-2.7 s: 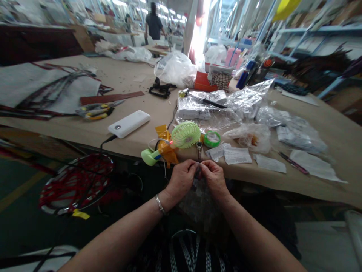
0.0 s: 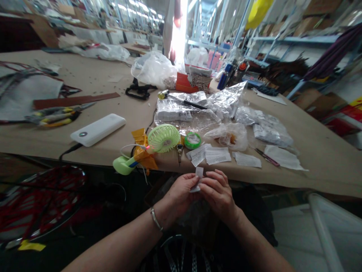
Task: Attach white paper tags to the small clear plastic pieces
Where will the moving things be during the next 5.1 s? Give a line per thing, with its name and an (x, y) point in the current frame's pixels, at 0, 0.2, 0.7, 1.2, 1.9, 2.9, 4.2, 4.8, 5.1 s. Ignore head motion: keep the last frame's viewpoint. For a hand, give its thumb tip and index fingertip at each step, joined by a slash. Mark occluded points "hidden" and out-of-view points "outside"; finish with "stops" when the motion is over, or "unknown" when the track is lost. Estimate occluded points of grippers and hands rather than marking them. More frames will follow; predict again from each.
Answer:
white paper tags: (198, 178) (197, 187) (197, 189) (198, 189) (196, 189) (195, 193) (192, 197) (189, 203) (192, 209)
left hand: (203, 177)/(202, 178) (202, 179)/(204, 180) (202, 180)/(204, 182) (203, 180)/(205, 182) (203, 180)/(203, 181) (200, 183)/(202, 185) (198, 186)/(201, 190) (197, 193)/(199, 200) (201, 200)/(204, 205)
right hand: (205, 189)/(198, 187) (215, 170)/(213, 161) (219, 169)/(216, 167) (222, 166)/(219, 163) (201, 197)/(196, 198) (248, 171)/(244, 167) (201, 195)/(202, 186) (195, 188)/(195, 186) (198, 204)/(188, 193)

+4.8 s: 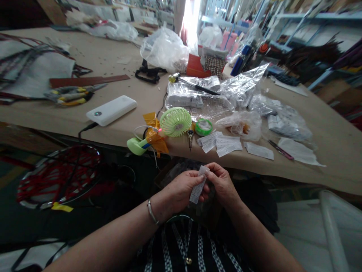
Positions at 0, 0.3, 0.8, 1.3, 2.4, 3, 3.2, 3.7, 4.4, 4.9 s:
white paper tags: (199, 185) (202, 190) (198, 186) (194, 184) (187, 156) (188, 154) (188, 156) (187, 161) hidden hidden
white paper tags: hidden hidden hidden hidden hidden hidden hidden hidden (208, 145) (204, 164)
left hand: (207, 176)/(208, 183) (211, 183)/(213, 188) (208, 178)/(208, 185) (204, 177)/(203, 183) (186, 152)/(188, 156) (187, 149)/(189, 155) (188, 151)/(189, 158) (186, 156)/(188, 160) (195, 167)/(197, 173) (210, 162)/(209, 163)
right hand: (205, 172)/(204, 171) (208, 186)/(198, 176) (204, 179)/(198, 165) (204, 174)/(202, 161) (190, 153)/(190, 155) (191, 150)/(190, 152) (191, 152)/(190, 153) (197, 162)/(193, 159) (210, 152)/(207, 151) (209, 177)/(203, 174)

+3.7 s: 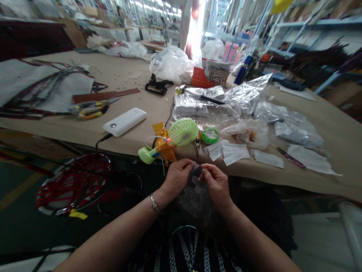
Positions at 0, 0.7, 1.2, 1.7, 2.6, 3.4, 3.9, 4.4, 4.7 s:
white paper tags: hidden (215, 154) (212, 173) (213, 183) (216, 183) (214, 184) (214, 187) stops
left hand: (193, 164)/(196, 169) (203, 176)/(205, 181) (218, 171)/(217, 172) (217, 173)/(220, 175) (227, 177)/(225, 178) (222, 175)/(222, 178) (221, 177)/(223, 180) (221, 181)/(222, 181) (221, 181)/(222, 181)
right hand: (205, 171)/(201, 168) (217, 160)/(214, 159) (217, 186)/(211, 183) (235, 163)/(231, 161) (220, 191)/(216, 191) (260, 170)/(259, 161) (263, 174)/(259, 167) (215, 193)/(209, 193) (215, 195)/(208, 195)

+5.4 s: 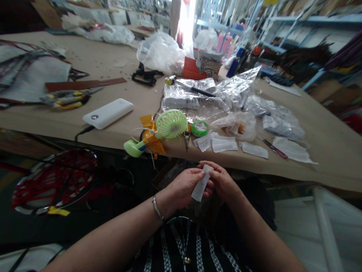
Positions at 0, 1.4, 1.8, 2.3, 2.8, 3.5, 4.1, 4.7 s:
white paper tags: (201, 184) (195, 186) (191, 185) (188, 176) (184, 161) (184, 156) (184, 159) hidden
left hand: (207, 172)/(212, 176) (206, 176)/(206, 181) (202, 174)/(201, 179) (196, 169)/(196, 175) (187, 162)/(189, 168) (181, 151)/(184, 155) (182, 155)/(186, 158) (181, 163)/(184, 167)
right hand: (208, 171)/(202, 164) (204, 170)/(201, 167) (200, 173)/(195, 162) (193, 165)/(194, 168) (187, 159)/(188, 161) (187, 151)/(188, 153) (188, 155)/(187, 157) (202, 139)/(198, 138)

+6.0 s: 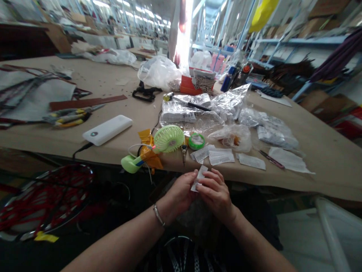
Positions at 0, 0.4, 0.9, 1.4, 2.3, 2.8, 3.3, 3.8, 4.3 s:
white paper tags: (200, 178) (199, 185) (199, 187) (199, 185) (198, 191) (195, 189) (198, 195) (194, 203) (197, 208)
left hand: (201, 173)/(203, 176) (202, 177)/(204, 178) (205, 180)/(207, 180) (207, 181)/(205, 182) (202, 181)/(205, 183) (203, 185)/(203, 186) (202, 184)/(206, 188) (205, 193)/(205, 198) (208, 199)/(208, 204)
right hand: (200, 190)/(195, 190) (217, 170)/(215, 160) (221, 173)/(216, 171) (201, 199)/(195, 199) (253, 173)/(250, 169) (197, 201)/(191, 201) (208, 189)/(209, 182) (202, 189)/(200, 182) (204, 198)/(196, 193)

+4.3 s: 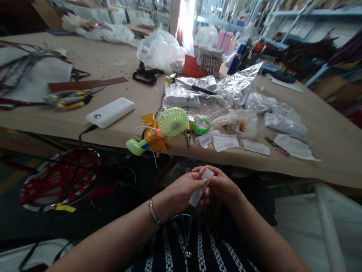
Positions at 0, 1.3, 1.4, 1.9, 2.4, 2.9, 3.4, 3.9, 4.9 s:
white paper tags: (201, 187) (190, 166) (187, 162) (185, 153) (186, 154) (184, 157) hidden hidden hidden
white paper tag: hidden hidden hidden hidden hidden hidden (202, 141) (204, 142) (205, 157)
left hand: (212, 180)/(212, 184) (194, 167)/(195, 174) (190, 163)/(192, 168) (185, 149)/(187, 155) (184, 150)/(187, 154) (183, 153)/(186, 156) (185, 163)/(190, 164) (205, 162)/(206, 165) (202, 151)/(210, 156)
right hand: (208, 178)/(200, 174) (194, 162)/(196, 165) (191, 159)/(192, 163) (189, 149)/(189, 153) (189, 149)/(189, 153) (199, 153)/(197, 149) (203, 150)/(200, 146) (206, 147)/(204, 150) (209, 167)/(202, 167)

